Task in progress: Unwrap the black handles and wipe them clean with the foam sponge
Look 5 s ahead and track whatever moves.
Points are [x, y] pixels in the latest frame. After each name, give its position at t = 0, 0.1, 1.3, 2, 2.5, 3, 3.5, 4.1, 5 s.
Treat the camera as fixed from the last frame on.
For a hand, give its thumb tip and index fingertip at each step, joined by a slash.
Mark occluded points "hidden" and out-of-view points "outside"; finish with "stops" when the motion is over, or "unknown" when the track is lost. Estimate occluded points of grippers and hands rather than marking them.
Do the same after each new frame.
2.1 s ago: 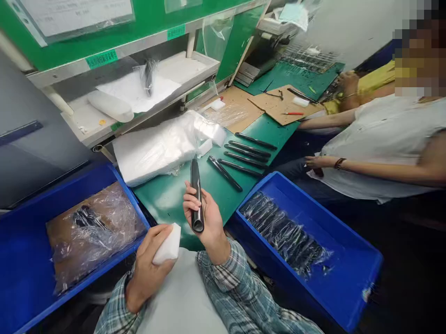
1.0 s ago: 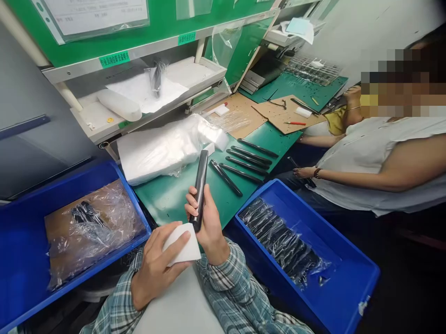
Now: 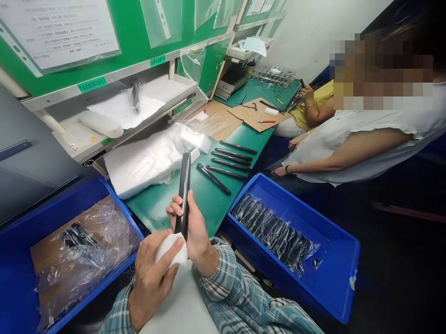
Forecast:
glossy black handle: [183, 196] [179, 196] [196, 191] [196, 189] [187, 199] [181, 199] [178, 200] [180, 200] [189, 202]
left hand: [170, 252]/[183, 236] [170, 251]/[182, 235] [180, 257]/[185, 235] [183, 256]/[188, 233] [177, 271]/[174, 238] [175, 253]/[183, 235] [173, 254]/[182, 235] [170, 253]/[181, 236] [178, 261]/[174, 237]
right hand: [188, 184]/[180, 201] [187, 184]/[180, 202] [204, 187]/[194, 197] [203, 183]/[195, 196] [189, 185]/[191, 194] [184, 188]/[181, 203] [183, 186]/[179, 204] [188, 187]/[180, 203] [194, 187]/[192, 201]

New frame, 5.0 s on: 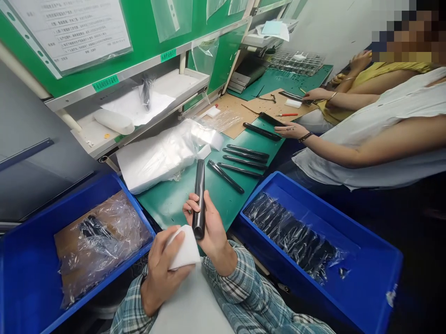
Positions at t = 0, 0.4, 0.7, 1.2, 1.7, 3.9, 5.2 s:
white foam sponge: [184, 248] [191, 244] [190, 254] [192, 251] [176, 243] hidden [91, 257]
glossy black handle: [199, 199] [207, 191] [204, 195] [205, 195] [210, 180] [219, 185] [219, 185]
left hand: [188, 257]/[184, 233] [189, 248]/[200, 232] [188, 258]/[193, 238] [190, 253]/[202, 235] [177, 244]/[181, 231] unknown
right hand: [205, 184]/[202, 198] [214, 183]/[208, 195] [212, 184]/[209, 196] [210, 187]/[210, 193] [208, 186]/[209, 187] [205, 204]/[202, 202] [115, 235]/[116, 233]

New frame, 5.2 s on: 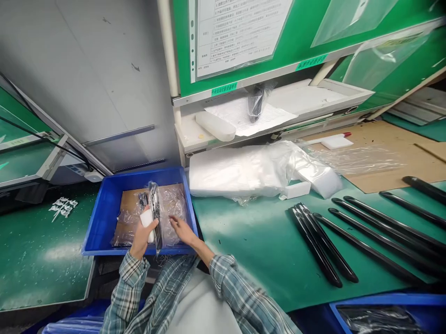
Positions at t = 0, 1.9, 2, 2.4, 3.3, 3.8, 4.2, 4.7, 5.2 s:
white foam sponge: [147, 223] [151, 230] [147, 223] [203, 250] [238, 270] [245, 270] [245, 273] [242, 277] [246, 276]
glossy black handle: [156, 218] [266, 239] [263, 242] [254, 240] [270, 227] stops
clear plastic wrapper: [155, 212] [146, 218] [144, 213] hidden hidden hidden hidden hidden hidden
left hand: [159, 217]/[150, 205] [157, 223]/[152, 219] [154, 220]/[150, 213] [215, 261]/[211, 228] [249, 291]/[247, 257] [246, 284]/[261, 265] [242, 283]/[264, 267] [241, 280]/[258, 267] [245, 288]/[264, 270]
right hand: [167, 217]/[166, 216] [316, 216]/[306, 217] [314, 214]/[305, 215] [300, 204]/[298, 209] [279, 212]/[270, 209] [276, 214]/[266, 211] [276, 214]/[266, 210] [280, 214]/[273, 211] [285, 217]/[275, 215]

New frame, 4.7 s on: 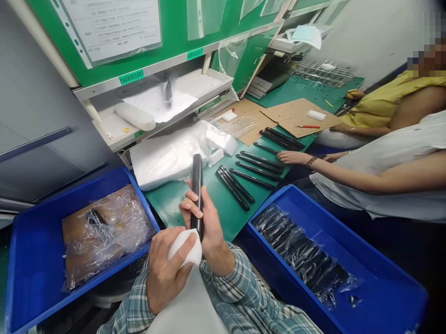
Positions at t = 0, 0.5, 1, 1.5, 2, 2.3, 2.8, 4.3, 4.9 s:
white foam sponge: [185, 250] [187, 247] [182, 249] [169, 250] [187, 247] [180, 257] [197, 258] [177, 244] [165, 246]
glossy black handle: [197, 197] [195, 196] [197, 195] [202, 197] [207, 193] [211, 193] [214, 190] [205, 198] [205, 188]
left hand: [185, 253]/[194, 234] [189, 257]/[197, 234] [185, 257]/[192, 234] [176, 260]/[173, 233] [189, 248]/[196, 230] [184, 260]/[192, 240] [188, 252]/[201, 237] [177, 254]/[182, 228] [159, 228]/[178, 219]
right hand: [201, 183]/[196, 183] [201, 184]/[197, 185] [197, 184]/[192, 186] [204, 182]/[201, 181] [213, 181]/[205, 179] [217, 177]/[212, 176] [221, 179]/[213, 178] [205, 190]/[198, 180] [206, 183]/[203, 186]

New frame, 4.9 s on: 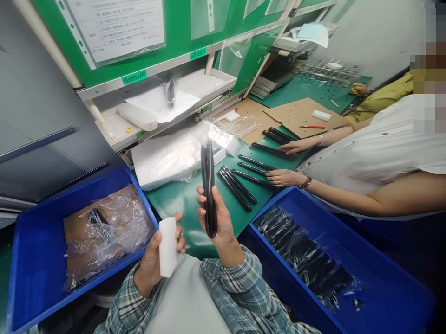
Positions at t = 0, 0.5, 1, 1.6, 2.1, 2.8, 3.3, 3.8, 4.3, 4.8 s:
white foam sponge: [167, 247] [176, 245] [194, 236] [190, 250] [193, 242] [193, 241] [192, 242] [189, 244] [193, 255] [193, 247]
left hand: [162, 229]/[181, 219] [175, 236]/[174, 222] [195, 245]/[205, 233] [190, 256]/[201, 243] [195, 248]/[204, 235] [193, 245]/[203, 234] [192, 248]/[202, 236] [189, 251]/[200, 237] [200, 260]/[198, 236] [192, 249]/[203, 233]
right hand: [209, 185]/[206, 187] [209, 184]/[206, 194] [214, 183]/[205, 197] [220, 180]/[220, 191] [212, 181]/[208, 195] [215, 180]/[206, 196] [215, 181]/[205, 197] [212, 184]/[202, 199] [215, 181]/[213, 193] [218, 185]/[210, 197]

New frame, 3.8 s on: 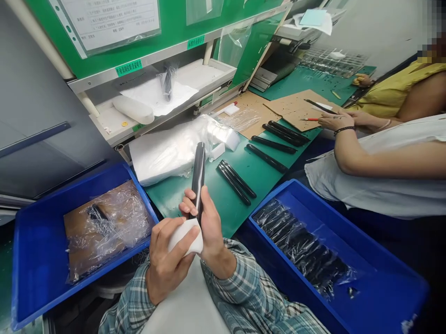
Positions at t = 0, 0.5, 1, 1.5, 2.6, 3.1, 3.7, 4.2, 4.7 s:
white foam sponge: [187, 238] [191, 248] [190, 240] [189, 242] [193, 241] [189, 244] [187, 244] [197, 249] [195, 250]
glossy black handle: [197, 184] [207, 188] [205, 187] [208, 184] [212, 187] [208, 188] [211, 189] [225, 182] [217, 183]
left hand: [186, 244]/[198, 230] [198, 253]/[196, 229] [190, 242]/[201, 227] [188, 241]/[200, 228] [186, 239]/[202, 229] [185, 242]/[200, 231] [187, 243]/[195, 229] [194, 244]/[209, 233] [195, 245]/[207, 233]
right hand: [209, 177]/[200, 192] [213, 174]/[211, 187] [216, 177]/[208, 191] [217, 176]/[210, 187] [219, 179]/[209, 188] [219, 178]/[210, 189] [216, 183]/[217, 187] [234, 175]/[224, 185] [226, 171]/[220, 185]

